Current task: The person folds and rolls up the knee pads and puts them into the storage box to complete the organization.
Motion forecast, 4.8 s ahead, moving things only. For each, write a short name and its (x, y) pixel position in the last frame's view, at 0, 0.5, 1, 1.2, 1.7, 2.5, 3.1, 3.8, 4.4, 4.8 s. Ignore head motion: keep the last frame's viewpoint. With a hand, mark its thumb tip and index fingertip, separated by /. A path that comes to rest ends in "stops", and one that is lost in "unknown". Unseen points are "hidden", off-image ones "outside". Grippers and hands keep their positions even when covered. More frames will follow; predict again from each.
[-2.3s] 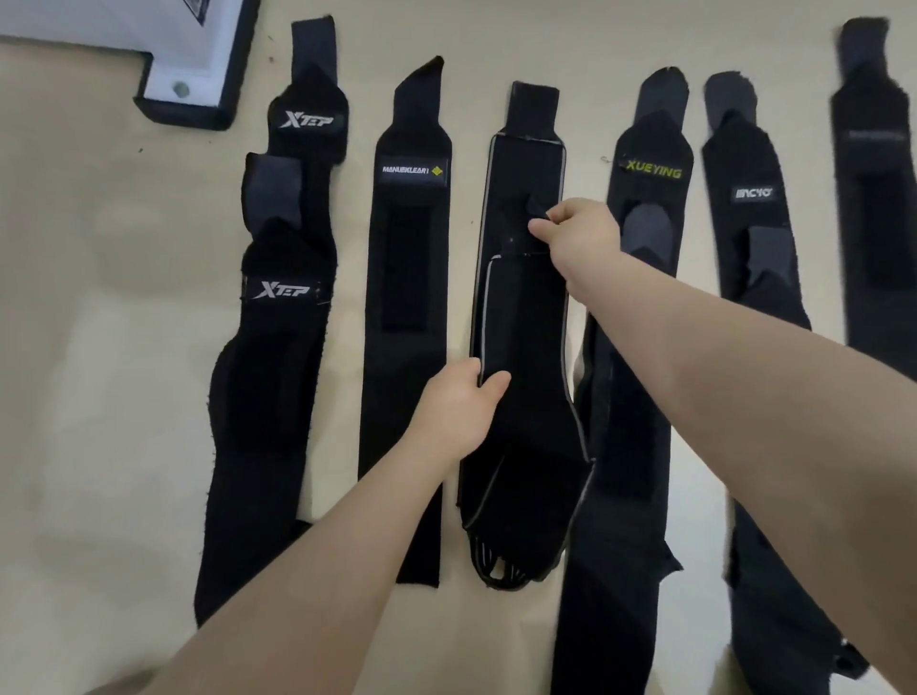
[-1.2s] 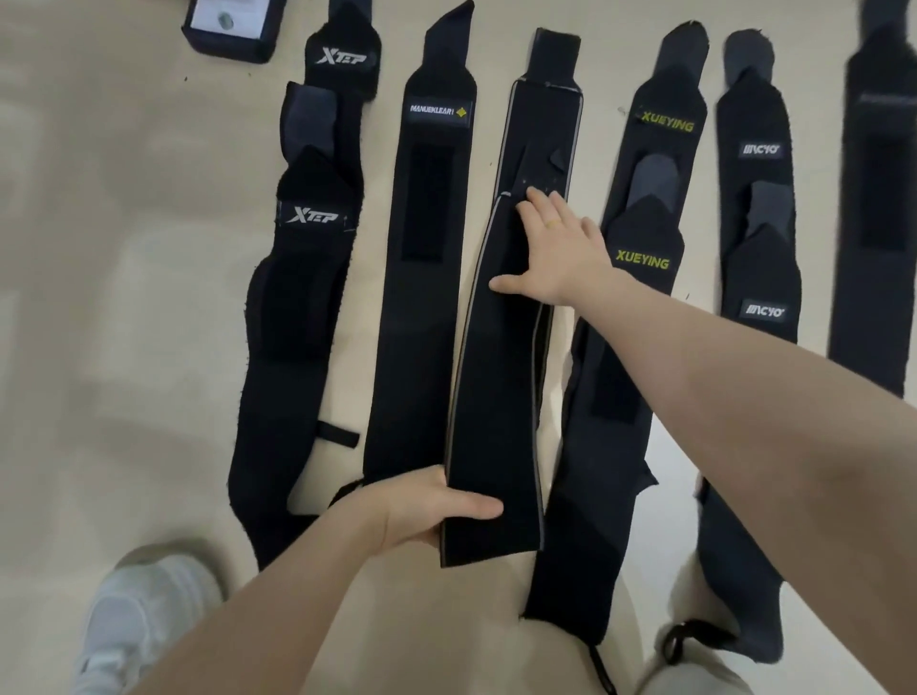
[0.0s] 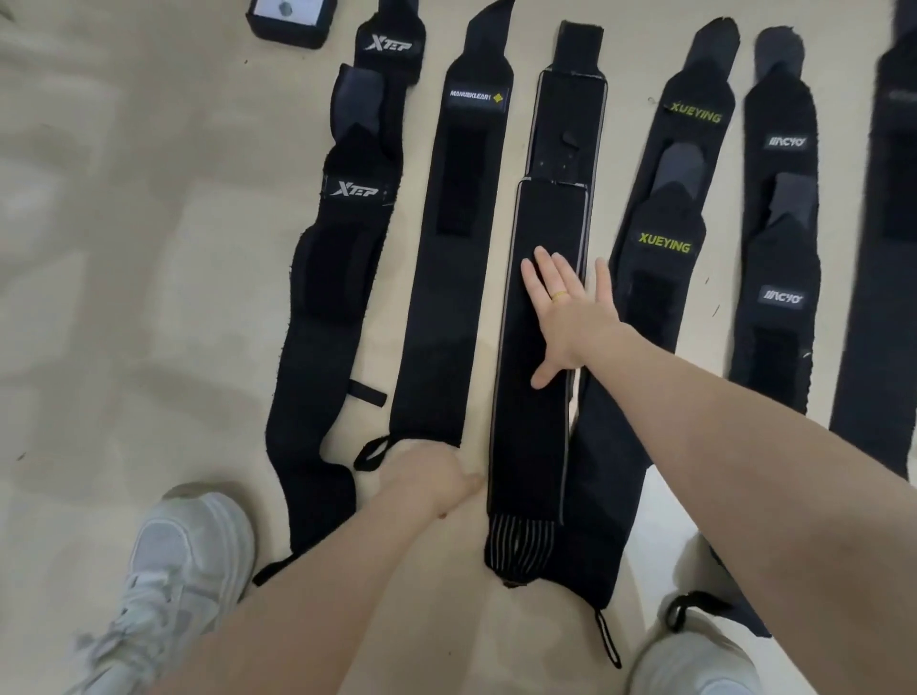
black wrap with white piping: (536, 358) (511, 313) stops
black wrap with yellow cross label: (453, 236) (453, 236) (468, 235) (491, 220) (520, 268) (731, 413) outside outside outside outside
left hand: (482, 470)/(449, 496) (434, 366)/(397, 354) (447, 335)/(442, 345) (472, 296)/(488, 287) (513, 165)/(519, 156) (670, 515)/(697, 510) outside outside outside outside
right hand: (533, 382)/(528, 255) (488, 339)/(495, 312) (496, 311)/(512, 309) (522, 243)/(522, 278) (545, 306)/(518, 273) outside outside outside outside outside

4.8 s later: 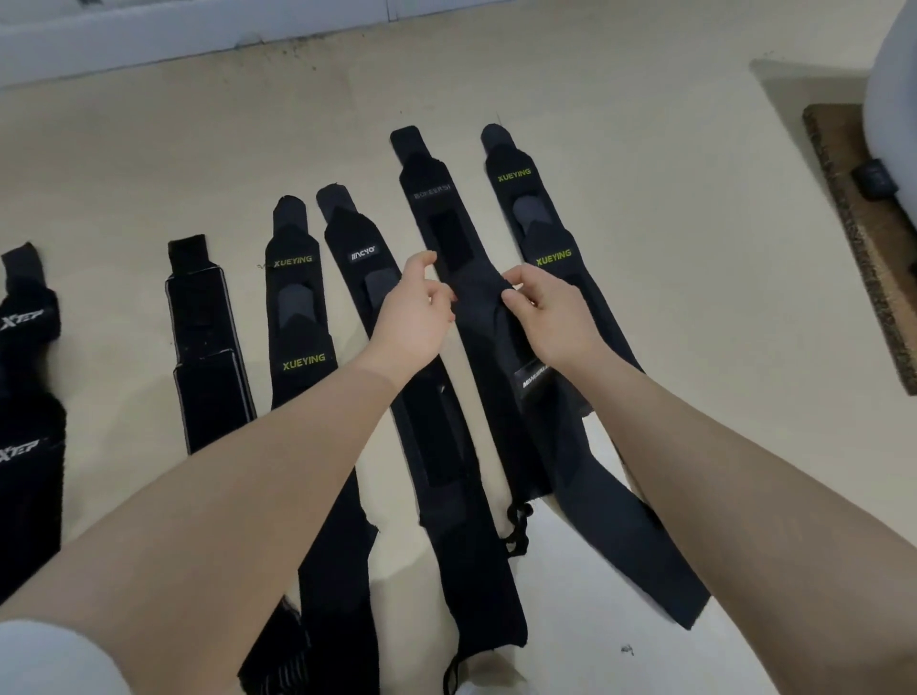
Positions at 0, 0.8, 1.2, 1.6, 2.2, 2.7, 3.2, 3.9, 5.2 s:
black wrap with yellow cross label: (573, 459) (535, 411) (534, 414) (537, 414) (539, 418) (522, 401) (521, 406) (513, 406) (528, 390)
pair of black XTEP wraps: (26, 494) (26, 494) (26, 494) hidden hidden hidden hidden hidden (69, 526)
left hand: (441, 284)/(435, 248) (435, 330)/(458, 311) (426, 328)/(463, 305) (424, 328)/(465, 303) (423, 332)/(461, 310) (476, 388)/(498, 359) (481, 417)/(508, 396) (535, 481)/(521, 453) outside
right hand: (506, 286)/(494, 288) (468, 235)/(465, 237) (467, 244)/(471, 251) (467, 231)/(457, 216) (484, 266)/(482, 257) (547, 409)/(566, 392) (566, 441)/(560, 424) (582, 526)/(566, 509) (31, 660)/(49, 629)

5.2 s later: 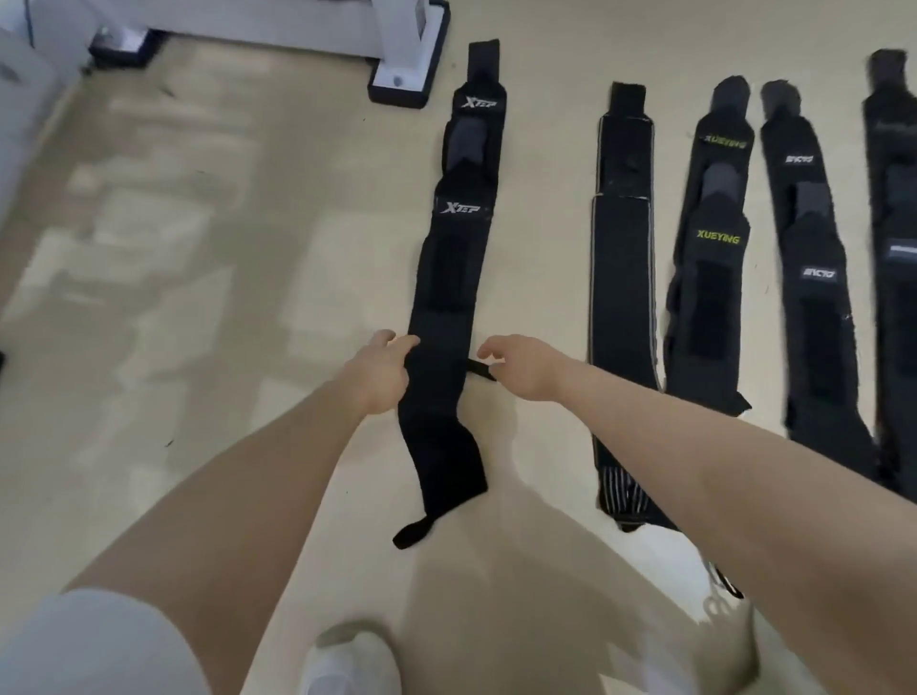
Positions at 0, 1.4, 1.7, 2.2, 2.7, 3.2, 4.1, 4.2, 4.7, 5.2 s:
pair of black XTEP wraps: (447, 287) (502, 296) (510, 327) (506, 332) (505, 336) (505, 332) (506, 321) (505, 319) (504, 308) (508, 295)
left hand: (396, 362)/(413, 331) (497, 369)/(509, 353) (464, 394)/(490, 364) (480, 421)/(493, 392) (484, 569)/(483, 504) (484, 497)/(491, 479) (480, 466)/(482, 458) (478, 496)/(482, 485) (481, 445)/(490, 433) (481, 423)/(490, 407)
right hand: (493, 361)/(482, 349) (528, 335)/(532, 340) (505, 367)/(496, 324) (551, 446)/(559, 442) (516, 563)/(504, 510) (537, 517)/(529, 505) (515, 474)/(520, 456) (516, 472)/(534, 446) (512, 457)/(518, 454) (516, 434)/(521, 444)

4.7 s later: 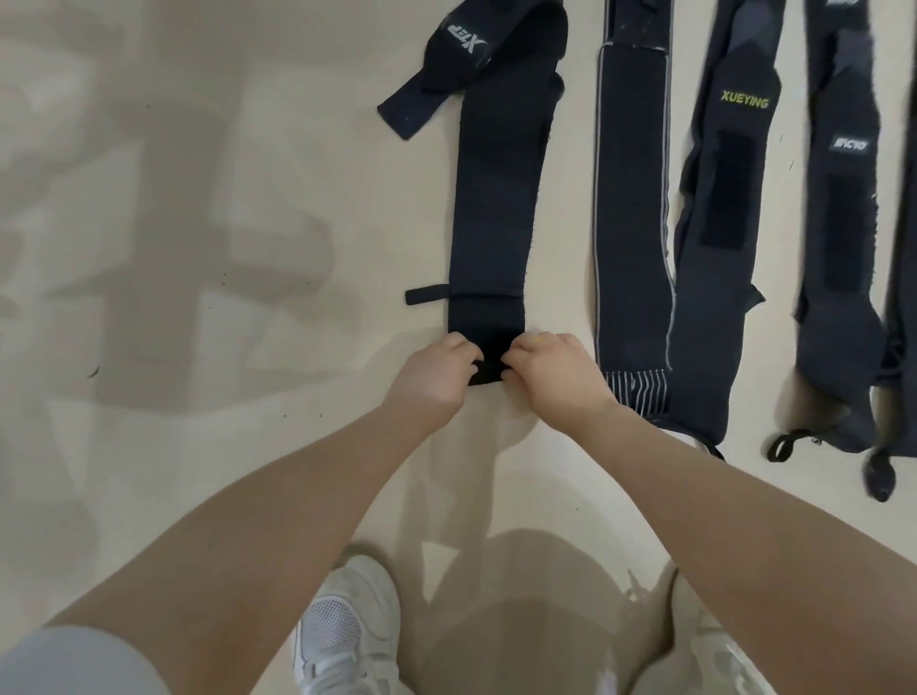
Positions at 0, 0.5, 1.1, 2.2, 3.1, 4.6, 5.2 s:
pair of black XTEP wraps: (494, 193) (498, 176) (501, 156) (498, 131) (512, 175) (373, 343) (395, 349)
left hand: (473, 357)/(480, 344) (470, 333)/(480, 315) (482, 306)/(474, 275) (481, 246)/(478, 224) (476, 299)/(484, 261) (298, 356)/(280, 341) (369, 354)/(337, 296)
right hand: (507, 368)/(512, 365) (512, 342)/(516, 354) (508, 292)/(505, 273) (504, 227)/(514, 227) (503, 288)/(517, 279) (486, 339)/(479, 295) (445, 375)/(413, 318)

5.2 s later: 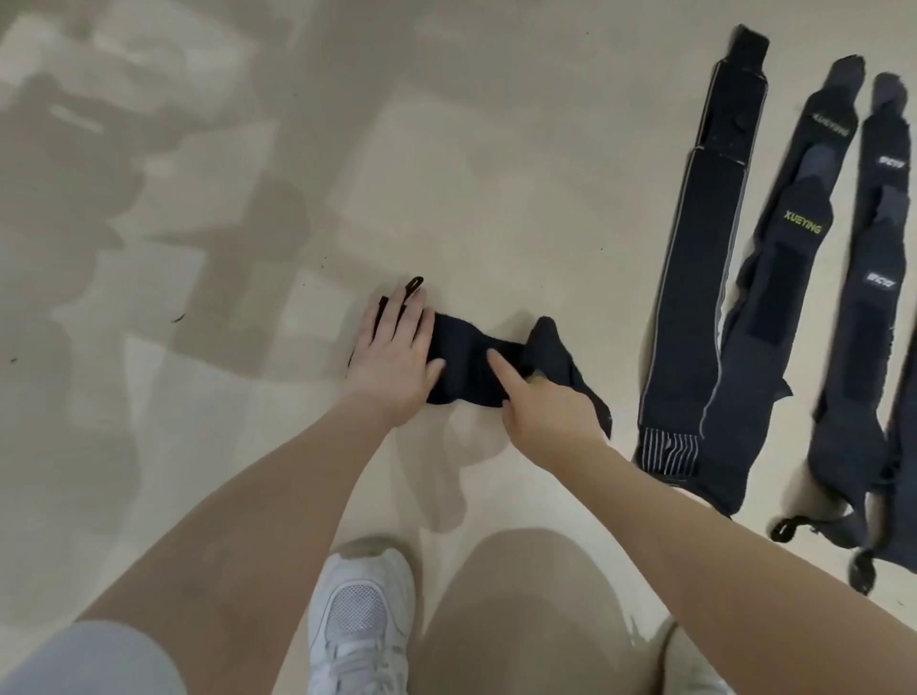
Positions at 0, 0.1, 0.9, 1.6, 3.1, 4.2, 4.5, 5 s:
pair of black XTEP wraps: (470, 361) (473, 354) (462, 346) (475, 339) (489, 379) (484, 365) (524, 347) (535, 341)
left hand: (442, 360)/(426, 301) (466, 378)/(429, 297) (456, 373)/(425, 316) (451, 373)/(425, 286) (442, 395)/(449, 320) (488, 346)/(486, 273) (529, 335)/(521, 266) (535, 317)/(544, 240)
right hand: (515, 395)/(496, 337) (528, 381)/(541, 323) (469, 360)/(474, 332) (530, 320)/(520, 336) (510, 408)/(474, 355) (476, 354)/(470, 309) (525, 335)/(537, 259) (584, 243)/(515, 278)

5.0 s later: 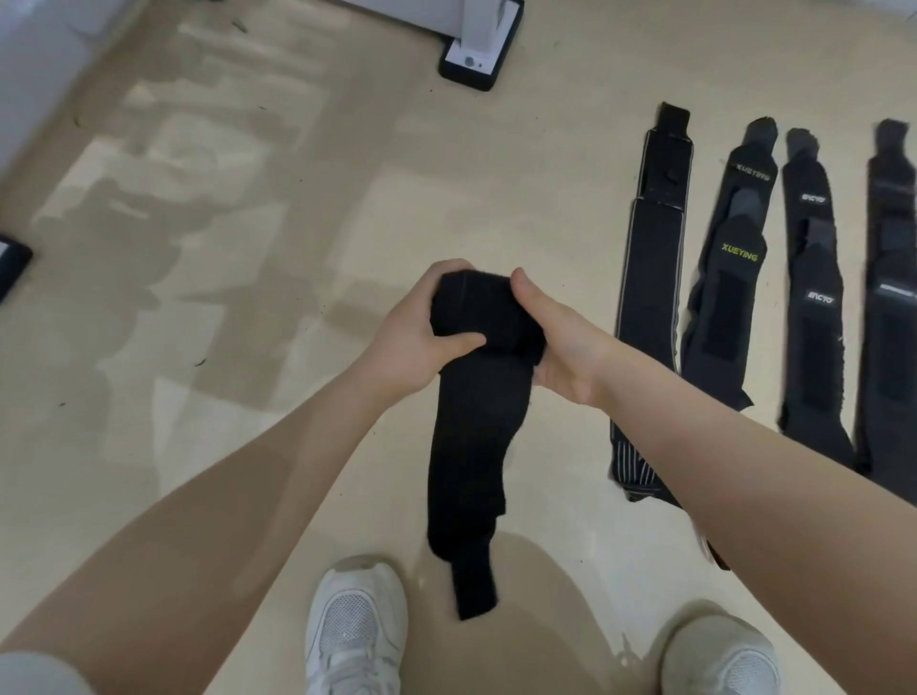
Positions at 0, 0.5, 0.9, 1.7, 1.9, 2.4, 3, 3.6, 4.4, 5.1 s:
pair of black XTEP wraps: (484, 351) (505, 356) (489, 347) (489, 342) (513, 322) (562, 295) (561, 300) (510, 311) (547, 314) (580, 358)
left hand: (484, 333)/(483, 271) (489, 312)/(482, 318) (484, 329)/(463, 275) (485, 312)/(478, 285) (509, 318)/(497, 263) (543, 269)/(525, 240) (574, 297)/(527, 240) (523, 302)/(507, 277) (525, 280)/(541, 279) (571, 394)/(568, 261)
right hand: (510, 269)/(465, 303) (501, 332)/(514, 295) (495, 285)/(484, 299) (500, 314)/(510, 272) (522, 261)/(500, 291) (569, 296)/(584, 231) (566, 304)/(560, 287) (534, 359)/(528, 336) (556, 275)/(567, 278) (573, 338)/(555, 334)

